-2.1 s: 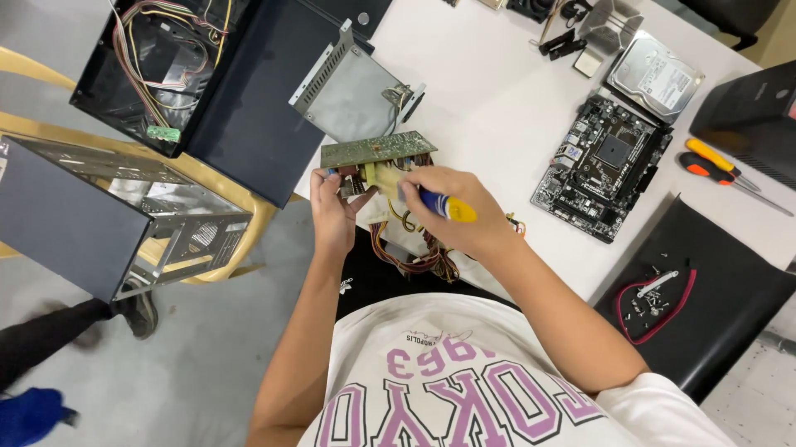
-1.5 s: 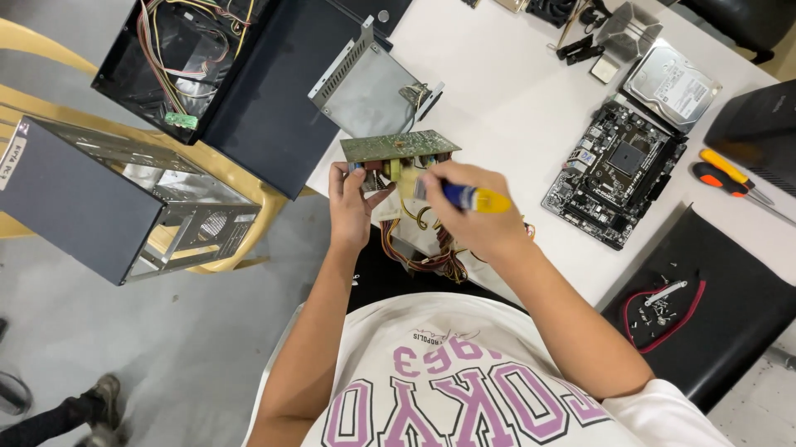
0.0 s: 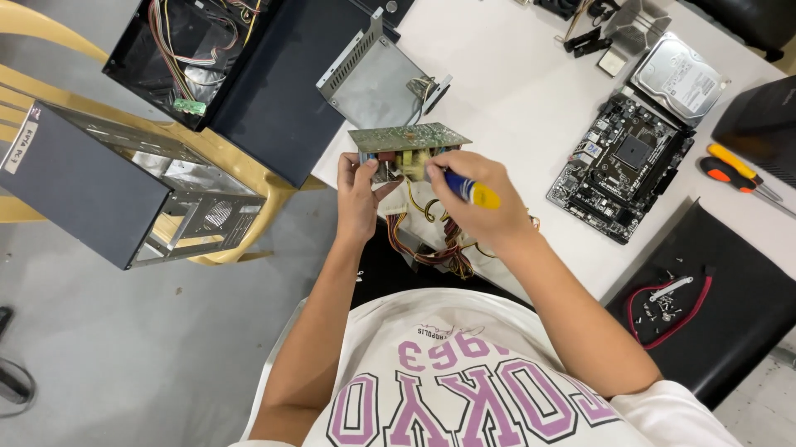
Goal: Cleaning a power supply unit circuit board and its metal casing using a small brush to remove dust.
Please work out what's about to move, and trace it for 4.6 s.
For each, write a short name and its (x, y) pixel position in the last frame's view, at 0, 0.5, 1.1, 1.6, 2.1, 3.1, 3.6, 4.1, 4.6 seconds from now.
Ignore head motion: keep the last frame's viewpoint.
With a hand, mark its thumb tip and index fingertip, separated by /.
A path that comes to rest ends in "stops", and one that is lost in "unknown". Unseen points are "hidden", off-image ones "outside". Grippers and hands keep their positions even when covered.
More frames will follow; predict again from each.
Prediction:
blue and yellow brush: (456, 184) (463, 188) (463, 195) (477, 180) (483, 182) (457, 219) (448, 225) (460, 198) (473, 192)
right hand: (429, 168)/(427, 172) (434, 182)/(426, 180) (432, 183)/(428, 192) (444, 172)/(438, 171) (450, 167)/(444, 169) (426, 203)/(427, 193) (414, 209)/(414, 194) (428, 184)/(421, 180) (445, 177)/(437, 181)

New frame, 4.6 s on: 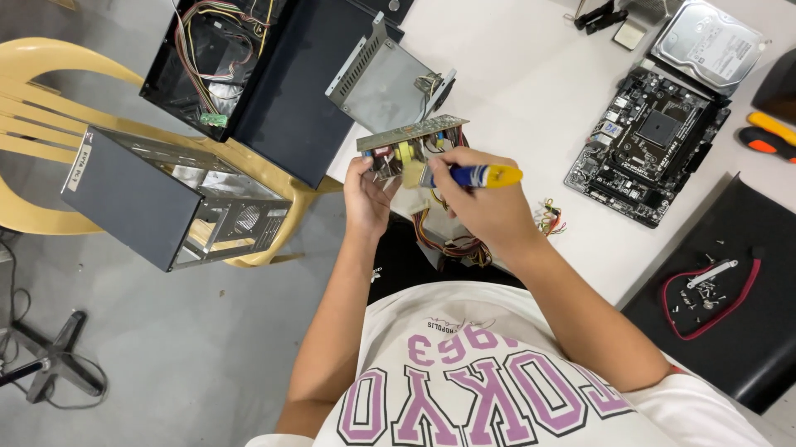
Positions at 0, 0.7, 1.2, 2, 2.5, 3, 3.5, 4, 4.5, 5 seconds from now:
power supply circuit board with wires: (412, 142) (396, 142) (401, 142) (403, 139) (398, 142) (410, 138) (416, 136) (428, 136) (454, 147) (470, 156)
blue and yellow brush: (464, 176) (464, 146) (470, 142) (475, 140) (474, 176) (474, 200) (497, 218) (498, 203) (531, 202) (550, 200)
left hand: (370, 158)/(371, 166) (348, 156)/(366, 153) (366, 186)/(354, 156) (395, 172)/(353, 156) (387, 158)/(359, 154) (399, 152)/(361, 147) (418, 152)/(384, 146) (432, 167)/(395, 145) (487, 177)/(435, 141) (480, 177)/(463, 145)
right hand: (434, 164)/(428, 169) (429, 158)/(456, 143) (441, 150)/(463, 142) (446, 142)/(467, 135) (469, 183)/(470, 165) (467, 202)/(461, 189) (484, 214)/(482, 201) (492, 205)/(491, 195) (521, 197)/(521, 190) (541, 191)/(537, 186)

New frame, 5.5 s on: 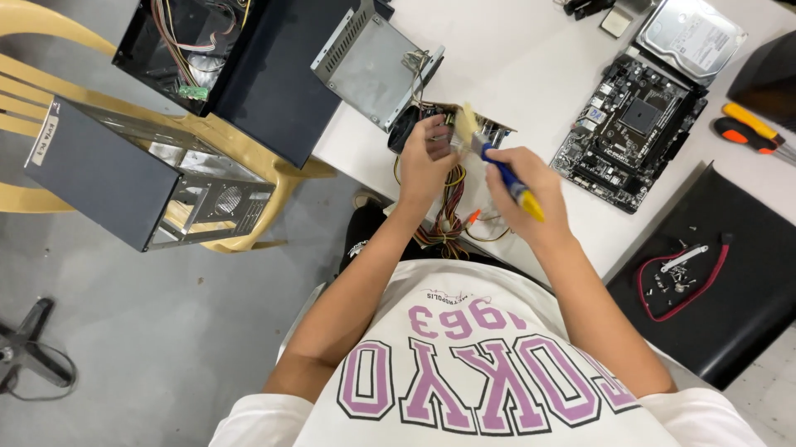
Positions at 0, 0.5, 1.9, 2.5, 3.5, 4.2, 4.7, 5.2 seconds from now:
power supply circuit board with wires: (470, 130) (457, 128) (448, 131) (458, 136) outside outside outside outside
blue and yellow brush: (500, 165) (501, 172) (434, 168) (646, 209) (484, 176) (508, 154) (515, 80) (417, 189)
black power supply fan: (404, 129) (399, 128) (398, 130) (429, 3) stops
left hand: (461, 150)/(442, 117) (454, 148)/(434, 125) (436, 159)/(435, 144) (489, 172)/(515, 133) (464, 20)/outside outside outside outside
right hand: (491, 168)/(486, 156) (491, 176)/(484, 171) (426, 177)/(422, 164) (628, 195)/(615, 191) (477, 181)/(482, 162) (503, 148)/(514, 128) (507, 72)/(510, 70) (415, 199)/(404, 179)

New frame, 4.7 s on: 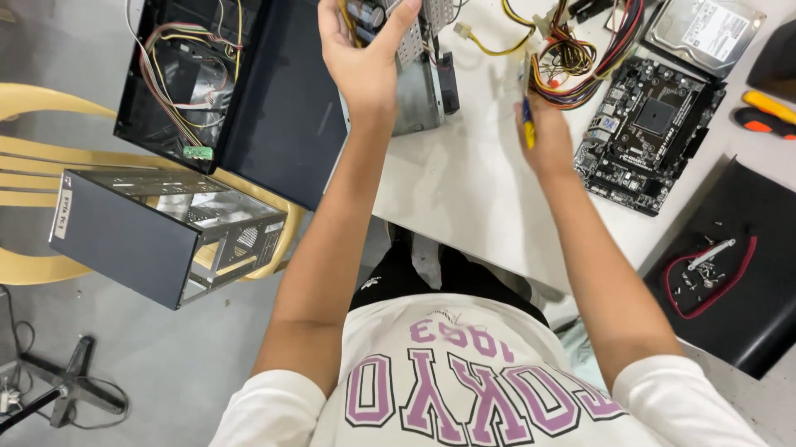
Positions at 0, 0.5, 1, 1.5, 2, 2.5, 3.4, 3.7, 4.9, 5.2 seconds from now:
power supply circuit board with wires: (396, 17) (381, 30) (374, 51) (376, 49) (493, 74) (529, 80) (545, 65) (533, 89) stops
blue and yellow brush: (526, 112) (438, 232) (397, 239) (461, 222) (527, 252) (607, 217) (560, 112) (568, 122) (378, 165) (380, 150)
gray metal power supply casing: (408, 89) (408, 89) (408, 89) (408, 89) (408, 89) (408, 89) (408, 78) (409, 80) (387, 128) (392, 125)
left hand: (406, 4)/outside (388, 14)/outside (379, 34)/(319, 3) (392, 55)/(348, 28) (503, 114)/(484, 71) (515, 117)/(550, 70) (379, 81)/(357, 49) (363, 91)/(357, 68) (353, 145)/(351, 129) (351, 141)/(356, 129)
right hand: (517, 106)/(520, 100) (437, 242)/(424, 225) (391, 246)/(381, 232) (456, 229)/(454, 216) (519, 244)/(509, 248) (601, 206)/(597, 187) (522, 115)/(554, 101) (562, 138)/(568, 161) (375, 175)/(372, 169) (373, 161)/(370, 151)

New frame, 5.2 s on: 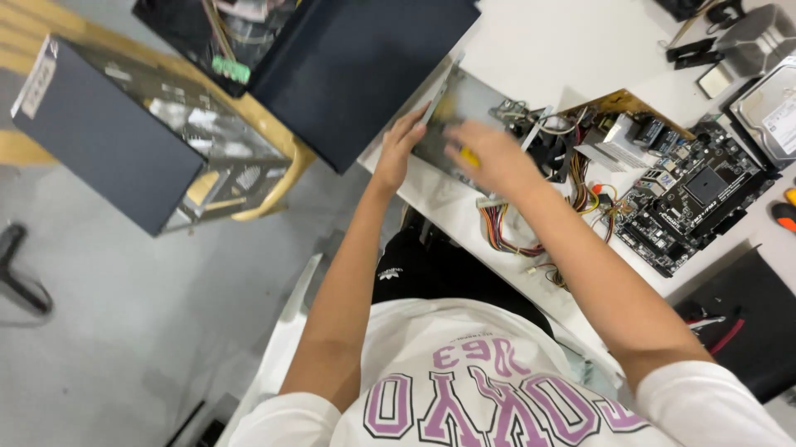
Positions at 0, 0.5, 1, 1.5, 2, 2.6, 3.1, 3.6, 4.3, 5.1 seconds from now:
blue and yellow brush: (458, 139) (485, 116) (461, 173) (476, 155) (466, 166) (474, 178) (587, 209) (552, 185) (608, 180) (592, 175)
gray metal power supply casing: (473, 114) (462, 123) (472, 116) (468, 115) (468, 112) (472, 113) (482, 136) (486, 130) (488, 83) (487, 87)
left hand: (427, 118)/(428, 104) (427, 124)/(430, 99) (428, 124)/(431, 100) (426, 126)/(429, 100) (426, 127)/(427, 103) (430, 129)/(422, 103) (525, 118)/(534, 103) (527, 127)/(534, 112) (522, 138)/(535, 119) (525, 141)/(535, 120)
right hand: (446, 149)/(445, 135) (479, 130)/(480, 114) (448, 182)/(456, 177) (473, 167)/(475, 168) (451, 168)/(460, 167) (462, 184)/(469, 177) (576, 192)/(562, 200) (540, 172)/(544, 158) (614, 171)/(599, 164) (593, 164)/(579, 158)

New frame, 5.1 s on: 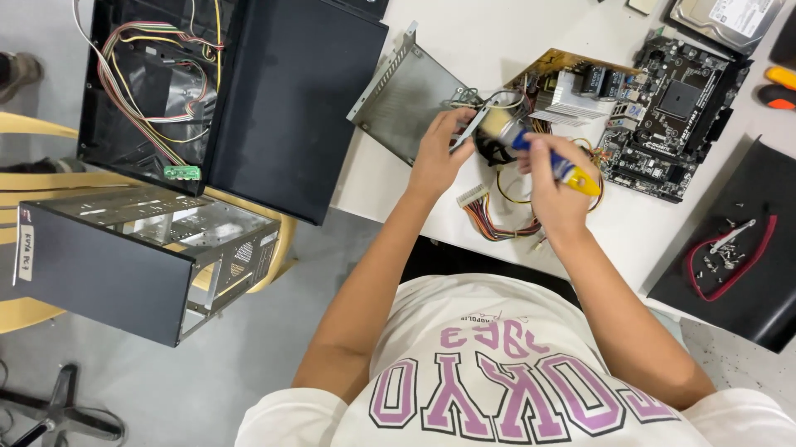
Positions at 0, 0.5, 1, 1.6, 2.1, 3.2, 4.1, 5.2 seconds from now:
blue and yellow brush: (541, 151) (566, 160) (552, 164) (508, 144) (512, 157) (571, 163) (544, 180) (496, 194)
gray metal power supply casing: (413, 102) (417, 100) (426, 91) (413, 96) (421, 95) (432, 95) (436, 93) (420, 119)
black power supply fan: (496, 142) (496, 142) (496, 142) (487, 138) (493, 144) (518, 148) stops
left hand: (472, 136)/(472, 112) (469, 136)/(476, 106) (461, 143)/(467, 107) (458, 141)/(458, 113) (458, 145)/(468, 112) (473, 153)/(473, 144) (473, 155)/(463, 153) (467, 161)/(486, 175)
right hand: (538, 141)/(523, 140) (561, 146)/(546, 150) (536, 157)/(521, 153) (488, 125)/(494, 117) (494, 137)/(496, 128) (573, 149)/(555, 143) (545, 166)/(529, 168) (483, 204)/(489, 184)

